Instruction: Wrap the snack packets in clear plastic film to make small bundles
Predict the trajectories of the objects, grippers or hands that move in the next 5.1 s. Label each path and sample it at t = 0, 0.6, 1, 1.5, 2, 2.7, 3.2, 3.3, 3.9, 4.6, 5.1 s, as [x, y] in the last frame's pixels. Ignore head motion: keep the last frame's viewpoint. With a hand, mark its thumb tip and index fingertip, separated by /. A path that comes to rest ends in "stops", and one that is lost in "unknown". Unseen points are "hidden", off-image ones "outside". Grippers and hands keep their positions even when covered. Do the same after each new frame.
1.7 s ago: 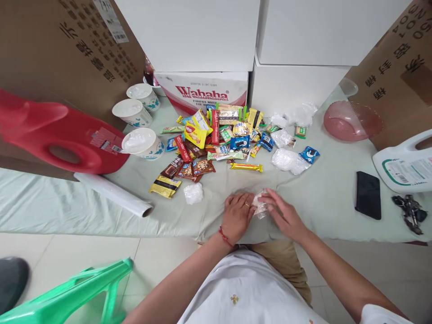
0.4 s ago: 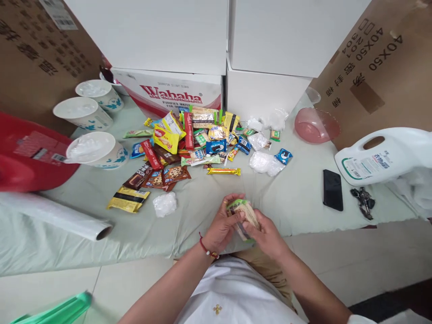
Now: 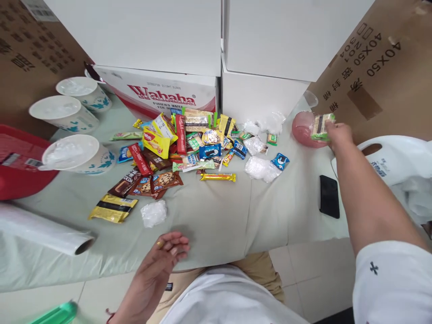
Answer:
wrapped green-edged snack bundle: [279, 183] [322, 138] stops
clear plastic film sheet: [260, 168] [254, 174] [222, 222] [249, 206] [223, 214] [217, 210] [217, 221] [221, 225] [216, 219] [229, 225] [229, 220]
crumpled plastic film piece: [252, 167] [248, 171] [214, 231] [220, 176] stops

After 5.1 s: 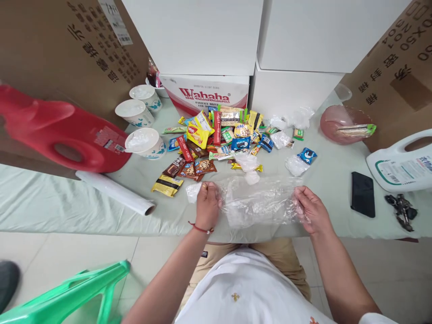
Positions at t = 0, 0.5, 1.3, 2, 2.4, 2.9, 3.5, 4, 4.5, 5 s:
clear plastic film sheet: [259, 202] [245, 207] [245, 211] [250, 210] [262, 208] [254, 204] [263, 210] [260, 209] [248, 215] [248, 216]
left hand: [215, 182]/[215, 192] [213, 190]/[210, 199] [232, 218]/[228, 220] [198, 208]/[198, 204] [240, 218]/[250, 218] [226, 213]/[230, 215] [232, 210]/[229, 214] [225, 220]/[231, 213] [224, 209]/[228, 213] [223, 204]/[226, 205]
right hand: [294, 191]/[295, 197] [257, 215]/[257, 203] [253, 214]/[255, 214] [271, 190]/[279, 195] [280, 190]/[286, 194] [281, 194]/[280, 177] [323, 253]/[316, 259] [247, 250]/[241, 242] [261, 217]/[259, 220] [258, 211]/[266, 211]

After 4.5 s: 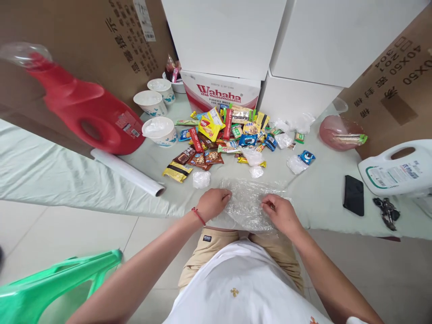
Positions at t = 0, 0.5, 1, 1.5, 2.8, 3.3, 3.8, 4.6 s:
crumpled plastic film piece: [254, 161] [254, 161] [254, 161] [254, 161] [256, 157] [273, 150] [298, 109] [293, 116]
blue cookie packet: [248, 140] [248, 140] [248, 140] [248, 140] [248, 140] [248, 140] [248, 140] [262, 135]
thin yellow snack bar: [252, 162] [252, 162] [252, 162] [252, 162] [252, 162] [263, 151] [271, 157] [271, 157]
left hand: [230, 197]/[232, 201] [228, 193]/[230, 195] [228, 192]/[230, 194] [237, 200]/[241, 199] [231, 209]/[233, 192] [230, 208]/[233, 191] [230, 207]/[233, 191] [230, 198]/[233, 187]
right hand: [264, 205]/[262, 208] [261, 200]/[267, 202] [225, 248]/[229, 251] [208, 240]/[206, 233] [265, 154]/[263, 153] [272, 149]/[270, 151] [294, 110]/[294, 113] [260, 137]/[265, 134]

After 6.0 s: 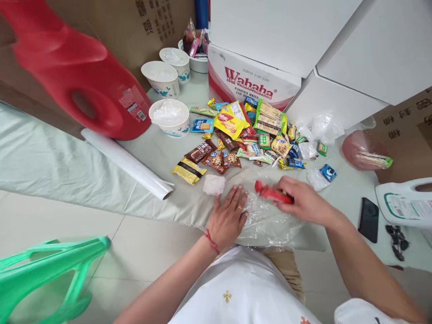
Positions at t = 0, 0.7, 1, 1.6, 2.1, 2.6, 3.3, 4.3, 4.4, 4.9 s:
clear plastic film sheet: [267, 219] [270, 217] [270, 216] [271, 217] [269, 218] [271, 213] [266, 214] [270, 215] [268, 209] [268, 218]
red snack bar packet: [273, 193] [270, 200] [270, 200] [270, 200] [265, 196] [269, 197] [269, 197] [267, 201] [265, 197] [275, 203]
red snack bar packet: [277, 198] [262, 206] [262, 206] [262, 206] [259, 201] [262, 203] [262, 203] [265, 210] [255, 202] [268, 209]
light green snack stick packet: [257, 157] [257, 157] [257, 157] [278, 184] [263, 218] [265, 211] [265, 211] hidden hidden hidden
left hand: [247, 212]/[248, 193] [243, 208]/[242, 188] [245, 213]/[242, 193] [245, 214]/[241, 193] [245, 214]/[241, 193] [244, 215]/[243, 195] [237, 213]/[239, 197] [259, 213]/[258, 211] [258, 212]/[257, 210] [267, 213]/[279, 206]
right hand: [274, 198]/[272, 193] [267, 182]/[265, 179] [269, 171]/[268, 173] [287, 189]/[283, 185] [267, 210]/[265, 196] [268, 171]/[264, 172] [259, 151]/[256, 146] [274, 202]/[266, 201] [270, 215]/[259, 210] [272, 222]/[258, 214]

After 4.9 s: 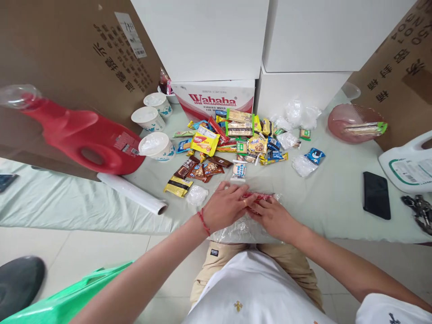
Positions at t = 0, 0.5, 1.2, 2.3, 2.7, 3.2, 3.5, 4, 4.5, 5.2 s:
clear plastic film sheet: [251, 214] [254, 209] [243, 202] [255, 196] [259, 198] [260, 198] [253, 196] [248, 195] [252, 194] [242, 198]
red snack bar packet: [259, 198] [254, 196] [249, 193] [260, 190] [260, 192] [261, 193] [254, 192] [248, 191] [257, 192] [244, 194]
red snack bar packet: [254, 205] [253, 205] [248, 201] [244, 200] [260, 202] [260, 202] [256, 201] [241, 201] [258, 200] [242, 205]
light green snack stick packet: hidden [254, 213] [249, 209] [258, 208] [261, 208] [261, 207] hidden hidden hidden hidden
left hand: [244, 209]/[255, 200] [233, 220]/[242, 211] [215, 222]/[214, 209] [238, 189]/[237, 192] [248, 201]/[254, 189] [249, 201]/[253, 190] [250, 201]/[253, 194] [242, 202]/[239, 181] [254, 202]/[258, 187] [243, 196]/[243, 175]
right hand: [259, 218]/[245, 212] [272, 240]/[265, 229] [263, 185]/[262, 187] [246, 200]/[240, 192] [274, 183]/[277, 175] [272, 192]/[276, 195] [263, 188]/[263, 190] [244, 206]/[245, 190] [264, 217]/[255, 199] [247, 209]/[241, 191]

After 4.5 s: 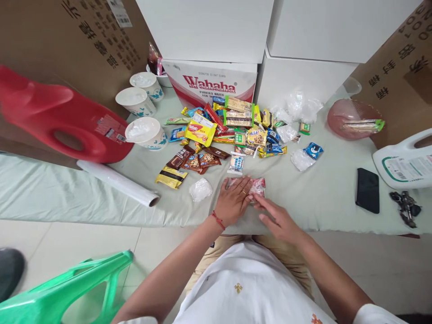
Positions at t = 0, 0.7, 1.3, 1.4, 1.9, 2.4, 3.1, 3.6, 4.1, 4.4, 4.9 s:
clear plastic film sheet: [250, 187] [239, 191] [241, 195] [241, 195] [243, 200] [258, 198] [356, 100] [346, 121] stops
folded plastic film wad: [200, 190] [200, 190] [200, 190] [200, 190] [200, 190] [200, 190] [200, 190] [200, 190] [202, 190] [198, 192] [212, 196]
red snack bar packet: [255, 184] [241, 187] [242, 198] [242, 199] [244, 198] [258, 195] [355, 101] [345, 122] stops
red snack bar packet: [255, 193] [238, 197] [238, 203] [238, 204] [240, 205] [255, 199] [352, 104] [344, 125] stops
light green snack stick packet: hidden hidden [240, 180] [240, 181] [250, 186] [260, 185] [363, 93] hidden hidden hidden hidden
left hand: [251, 195]/[256, 180] [241, 189]/[241, 167] [240, 184]/[236, 175] [243, 184]/[236, 177] [236, 179]/[241, 169] [244, 176]/[254, 173] [183, 222]/[186, 221] [174, 208]/[172, 204] [201, 195]/[202, 194] [198, 198]/[196, 198] [215, 199]/[214, 202]
right hand: [261, 210]/[253, 192] [244, 202]/[239, 183] [245, 192]/[240, 207] [245, 193]/[242, 207] [251, 198]/[243, 198] [258, 206]/[256, 195] [351, 107]/[366, 106] [378, 128]/[374, 134] unknown

